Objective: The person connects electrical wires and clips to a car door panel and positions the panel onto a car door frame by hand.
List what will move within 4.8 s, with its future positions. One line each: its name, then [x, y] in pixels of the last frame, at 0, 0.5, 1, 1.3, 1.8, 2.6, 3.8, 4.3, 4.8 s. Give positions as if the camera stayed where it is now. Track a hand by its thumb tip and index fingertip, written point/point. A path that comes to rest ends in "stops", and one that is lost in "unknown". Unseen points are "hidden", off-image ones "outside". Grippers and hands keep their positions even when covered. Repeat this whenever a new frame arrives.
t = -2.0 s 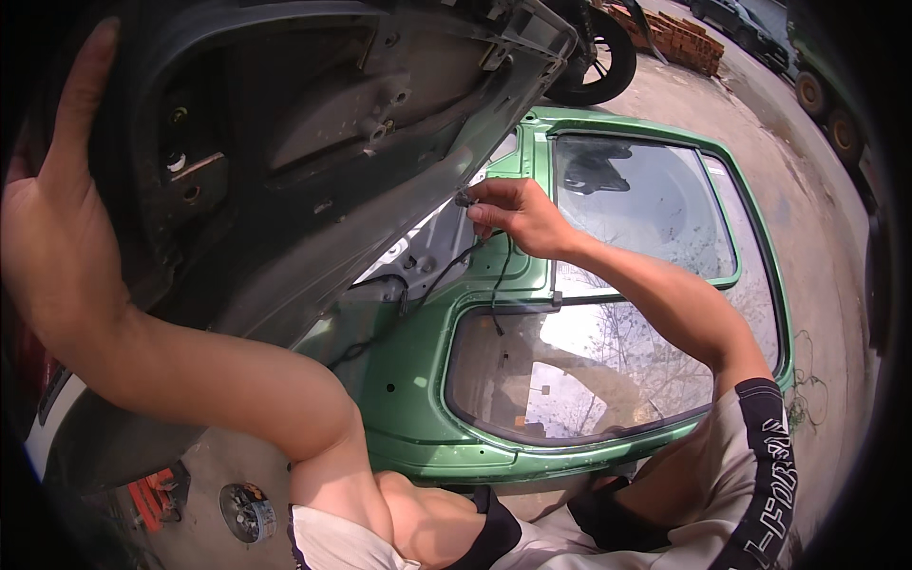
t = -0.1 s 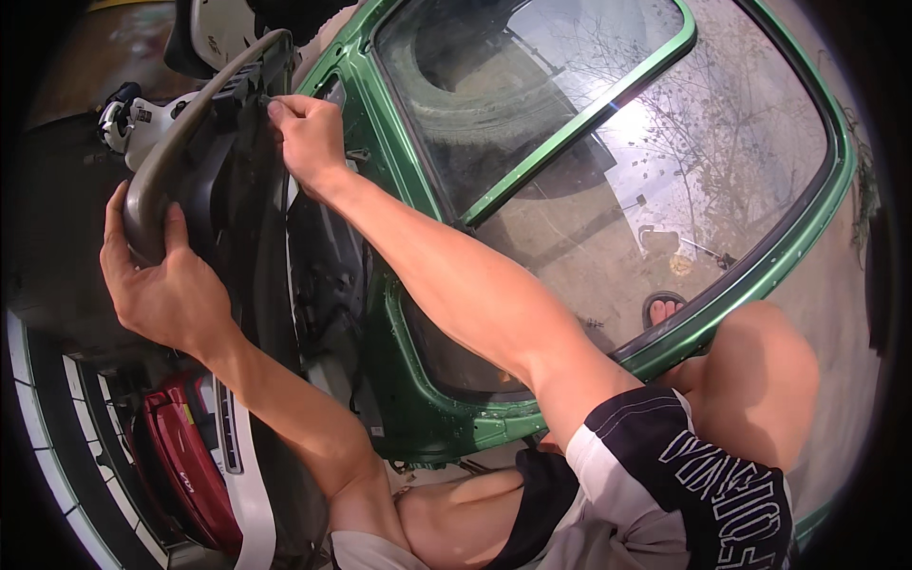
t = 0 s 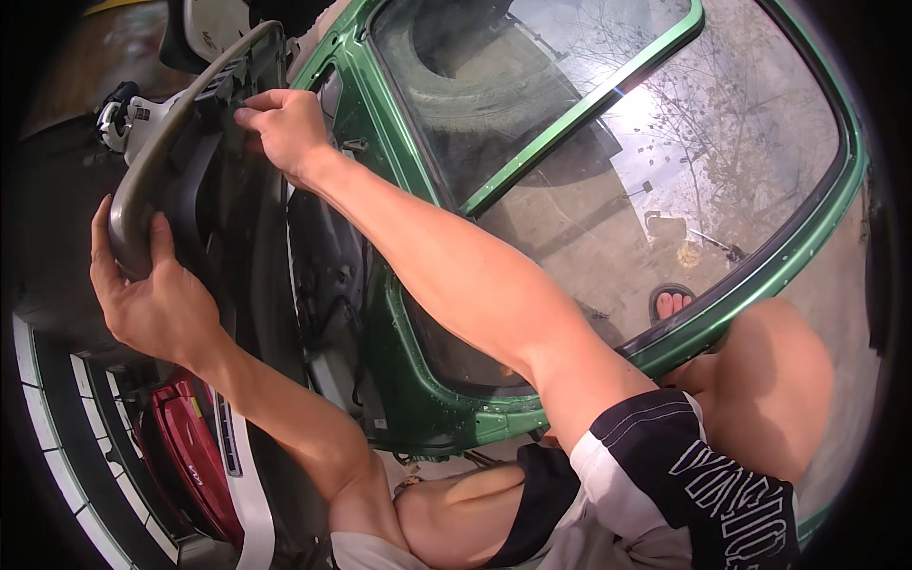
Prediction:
gray car door trim panel: [239, 249] [235, 258] [249, 256] [252, 248] [251, 253] [251, 263] [246, 264] [240, 273] [239, 277]
black wire connector with red tape: [254, 128] [263, 152] [268, 151] [265, 140] [255, 139] [255, 141] [246, 135] hidden hidden
left hand: [152, 214]/[113, 197] [159, 209]/[121, 194] [178, 208]/[135, 191] [177, 211]/[135, 194] [174, 216]/[131, 199] [172, 216]/[130, 202] [161, 225]/[121, 202] [152, 233]/[111, 211] [149, 237]/[108, 216]
right hand: [241, 110]/[243, 111] [238, 119]/[239, 116] [240, 114]/[243, 119] [241, 112]/[233, 112] [242, 117]/[239, 117] [236, 110]/[242, 114] [231, 118]/[231, 111] [245, 118]/[242, 118] [230, 128]/[237, 122]

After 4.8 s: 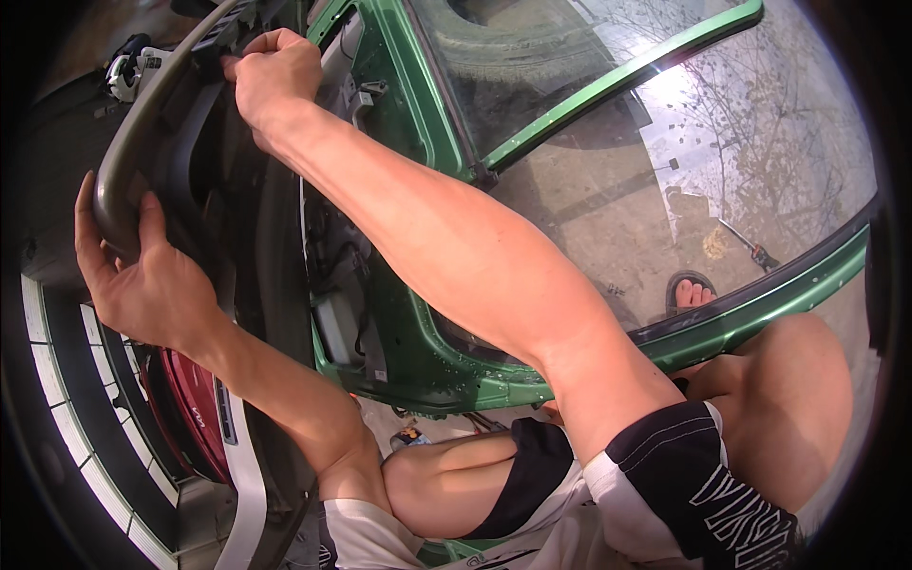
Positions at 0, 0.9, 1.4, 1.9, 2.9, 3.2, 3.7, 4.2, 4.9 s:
gray car door trim panel: [239, 228] [240, 229] [240, 228] [239, 230] [242, 228] [235, 234] [235, 231] [221, 217] [229, 153]

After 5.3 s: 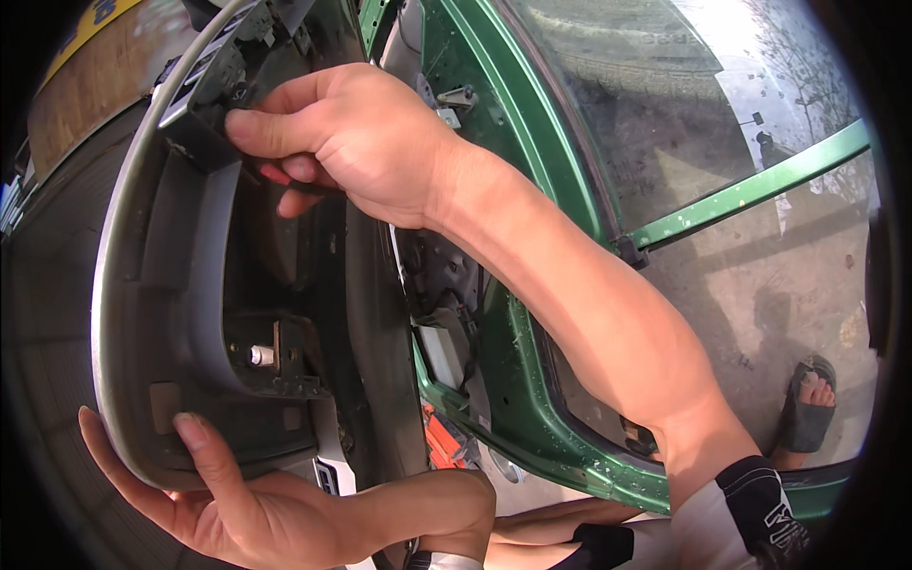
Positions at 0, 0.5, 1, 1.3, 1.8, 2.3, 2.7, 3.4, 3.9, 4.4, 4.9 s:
gray car door trim panel: [256, 278] [259, 284] [260, 292] [251, 297] [257, 287] [253, 288] [257, 280] [259, 280] [258, 277] stops
black wire connector with red tape: [272, 172] [269, 175] [273, 173] [264, 173] [260, 172] [253, 172] [263, 165] [320, 151] [332, 157] [319, 125] [297, 99]
right hand: [231, 126]/[255, 158] [220, 136]/[222, 148] [229, 133]/[231, 143] [234, 131]/[236, 135] [234, 120]/[229, 141] [229, 129]/[238, 135] [229, 123]/[238, 129] [304, 116]/[295, 108] [279, 103]/[260, 105] [289, 120]/[317, 102] [292, 111]/[324, 77]

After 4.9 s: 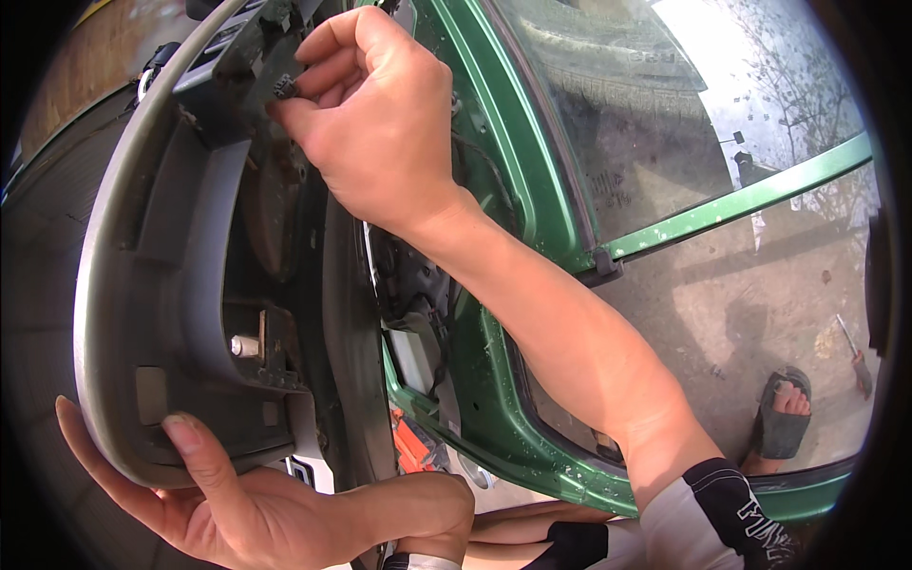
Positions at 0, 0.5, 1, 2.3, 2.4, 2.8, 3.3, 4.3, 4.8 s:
black wire connector with red tape: [288, 93] [297, 97] [282, 99] [309, 160] [299, 163] [301, 158] [283, 167] [261, 167] [261, 165]
left hand: [149, 427]/[77, 403] [150, 419]/[77, 403] [146, 429]/[78, 407] [148, 428]/[75, 410] [149, 428]/[74, 409] [150, 427]/[80, 406] [148, 428]/[78, 408] [129, 428]/[65, 411] [154, 417]/[72, 417]
right hand: [281, 105]/[317, 72] [282, 104]/[306, 71] [264, 117]/[288, 93] [272, 98]/[261, 125] [264, 104]/[257, 128] [249, 116]/[254, 118] [230, 106]/[243, 125] [218, 110]/[221, 123] [220, 107]/[216, 124]

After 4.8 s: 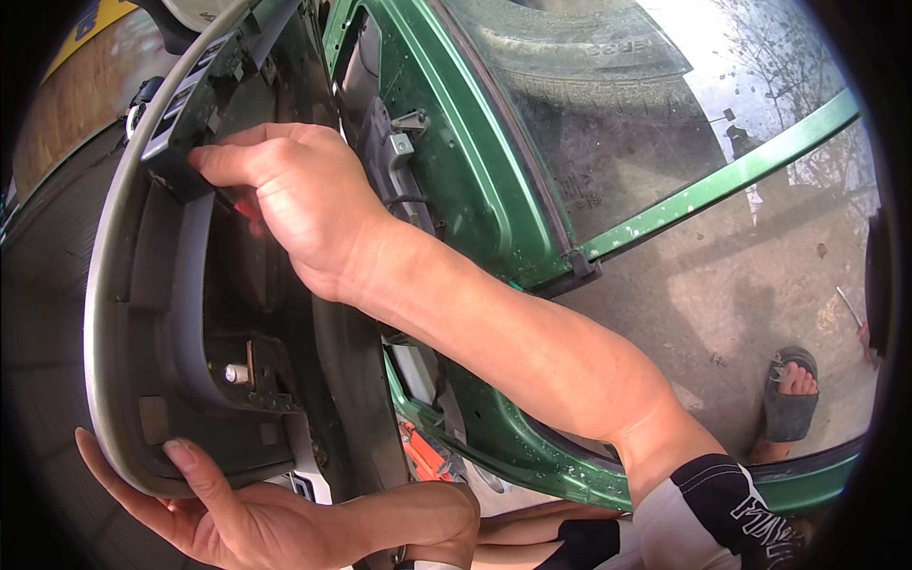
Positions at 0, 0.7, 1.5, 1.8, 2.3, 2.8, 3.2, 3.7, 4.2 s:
gray car door trim panel: [234, 296] [235, 296] [236, 295] [235, 300] [229, 307] [225, 311] stops
black wire connector with red tape: [242, 207] [241, 206] [236, 213] [233, 216] [230, 198] [243, 158] [242, 184] [229, 234] [231, 227]
left hand: [166, 435]/[92, 440] [172, 441]/[88, 439] [175, 439]/[87, 438] [171, 437]/[91, 445] [166, 435]/[100, 447] [168, 450]/[77, 463] [161, 441]/[73, 445] [177, 449]/[92, 451] [174, 444]/[92, 455]
right hand: [199, 158]/[199, 173] [199, 156]/[201, 170] [205, 153]/[193, 169] [202, 137]/[196, 162] [192, 155]/[207, 186] [229, 140]/[226, 154] [229, 183]/[229, 174] [197, 197]/[202, 209] [195, 185]/[203, 204]

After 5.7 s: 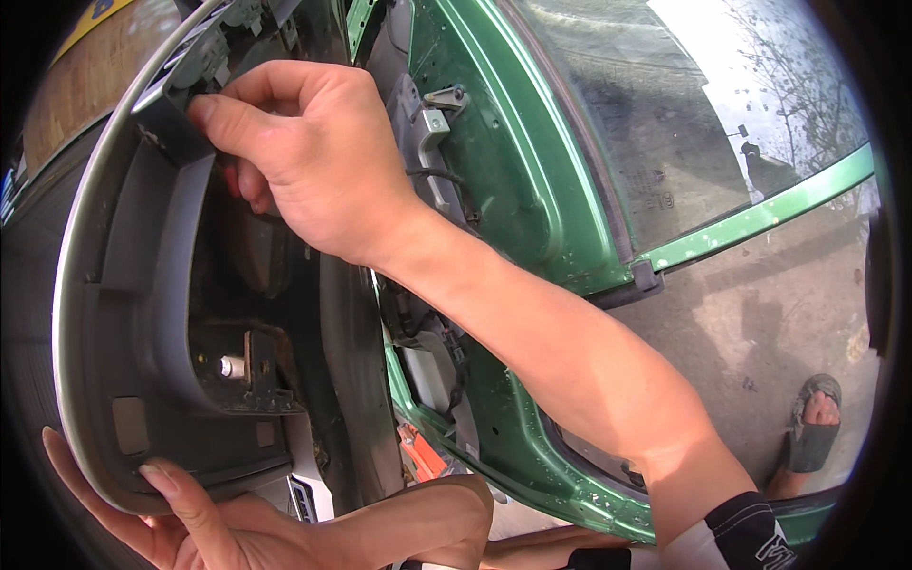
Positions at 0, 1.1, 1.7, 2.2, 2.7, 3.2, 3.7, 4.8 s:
gray car door trim panel: [225, 288] [231, 290] [230, 291] [227, 292] [227, 292] [215, 330] [179, 358] [240, 288]
black wire connector with red tape: [231, 177] [255, 146] [258, 146] [246, 164] [244, 156] [275, 165] stops
black wire connector with green tape: [530, 259] [530, 259] [530, 259] [530, 259] [530, 259] [530, 259] [520, 263] [342, 41]
left hand: [145, 450]/[56, 440] [165, 480]/[60, 456] [169, 479]/[69, 461] [166, 482]/[68, 463] [155, 472]/[70, 458] [165, 494]/[84, 473] [182, 472]/[110, 436] [183, 467]/[129, 451]
right hand: [204, 121]/[214, 149] [215, 115]/outside [223, 144]/[280, 15] [209, 140]/[244, 105] [211, 131]/[216, 135] [211, 74]/[246, 74] [449, 192]/[472, 184] outside

